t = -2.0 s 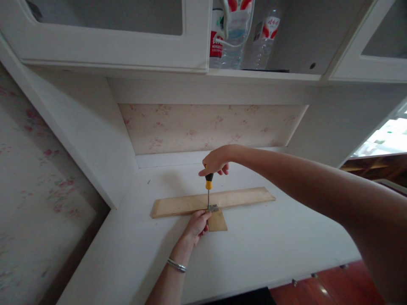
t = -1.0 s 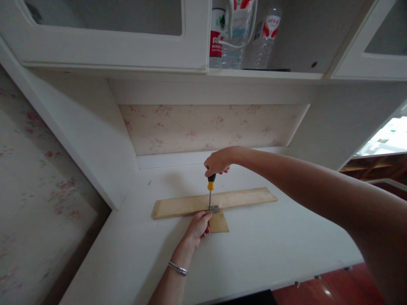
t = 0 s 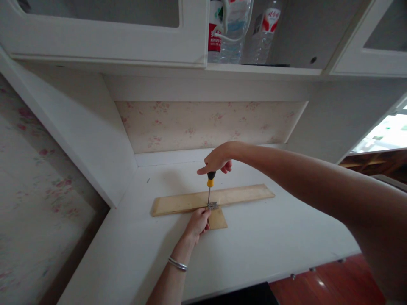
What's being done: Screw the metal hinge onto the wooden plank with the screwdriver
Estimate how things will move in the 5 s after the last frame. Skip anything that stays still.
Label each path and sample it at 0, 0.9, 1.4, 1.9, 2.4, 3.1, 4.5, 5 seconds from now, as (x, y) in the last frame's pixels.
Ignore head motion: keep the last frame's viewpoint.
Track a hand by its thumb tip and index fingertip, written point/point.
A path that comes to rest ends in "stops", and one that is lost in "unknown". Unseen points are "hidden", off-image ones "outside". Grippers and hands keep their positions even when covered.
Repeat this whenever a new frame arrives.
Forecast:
right hand: (204, 177)/(216, 173) (205, 174)/(216, 171) (209, 178)/(212, 172) (207, 177)/(211, 170) (205, 174)/(216, 171) (203, 172)/(216, 170) (211, 178)/(204, 168) (205, 175)/(211, 168)

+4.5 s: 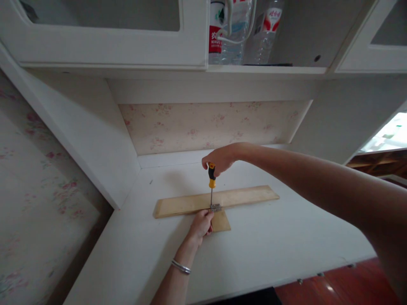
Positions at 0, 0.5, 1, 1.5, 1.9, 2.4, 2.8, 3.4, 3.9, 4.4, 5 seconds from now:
yellow and black screwdriver: (212, 184) (211, 183) (213, 184) (212, 184) (208, 175) (251, 180) (279, 205) (271, 214) stops
left hand: (214, 212)/(216, 217) (214, 212)/(216, 217) (215, 212)/(216, 217) (214, 213)/(216, 217) (213, 213)/(215, 218) (210, 208)/(213, 206) (212, 203)/(213, 207) (215, 198)/(208, 201) (217, 204)/(216, 208) (215, 202)/(210, 206) (216, 204)/(218, 207)
right hand: (213, 180)/(206, 169) (207, 176)/(213, 169) (207, 174)/(217, 172) (209, 176)/(213, 172) (212, 168)/(210, 161) (268, 173)/(266, 177) (303, 211)/(297, 215) (294, 217)/(287, 221) stops

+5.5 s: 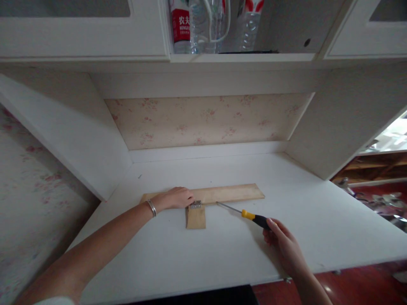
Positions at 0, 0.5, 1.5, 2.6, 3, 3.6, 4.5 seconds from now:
yellow and black screwdriver: (248, 215) (248, 215) (248, 214) (251, 212) (230, 196) (199, 181) (186, 186)
small metal screw: (192, 202) (194, 194) (174, 182) (140, 175) stops
left hand: (194, 199)/(189, 204) (195, 197)/(195, 199) (173, 182)/(171, 185) (139, 176)/(139, 178) (175, 209)/(177, 212) (192, 206)/(189, 215) (190, 207)/(189, 213)
right hand: (268, 220)/(263, 222) (269, 222)/(264, 223) (269, 220)/(264, 222) (271, 215)/(270, 218) (248, 175)/(242, 180) (207, 160)/(205, 168) (181, 167)/(184, 176)

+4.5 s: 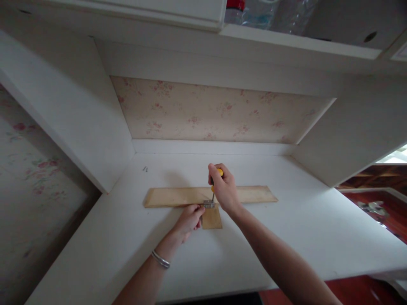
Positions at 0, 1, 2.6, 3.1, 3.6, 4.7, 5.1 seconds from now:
right hand: (211, 166)/(210, 176) (218, 172)/(227, 177) (222, 182)/(224, 174) (226, 188)/(213, 168) (211, 178)/(222, 169) (211, 177)/(224, 172) (207, 176)/(220, 170)

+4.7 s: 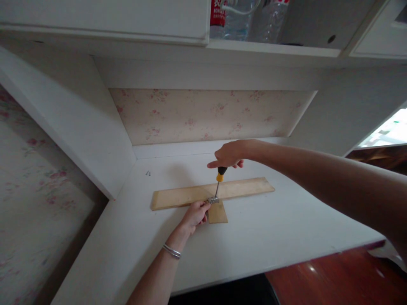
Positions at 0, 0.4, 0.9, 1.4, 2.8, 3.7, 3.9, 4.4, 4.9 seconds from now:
right hand: (212, 170)/(224, 166) (209, 170)/(220, 165) (214, 170)/(225, 167) (219, 178)/(214, 162) (223, 179)/(213, 168) (212, 170)/(221, 166) (220, 178)/(210, 163) (212, 172)/(222, 163) (218, 172)/(217, 164)

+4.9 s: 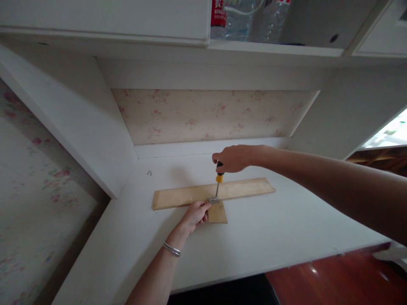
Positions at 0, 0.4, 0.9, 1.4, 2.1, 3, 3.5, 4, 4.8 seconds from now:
right hand: (218, 171)/(217, 164) (218, 172)/(214, 163) (216, 180)/(209, 159) (215, 165)/(218, 161) (212, 170)/(233, 173) (214, 166)/(219, 163) (221, 175)/(210, 160) (212, 173)/(217, 163) (211, 171)/(217, 160)

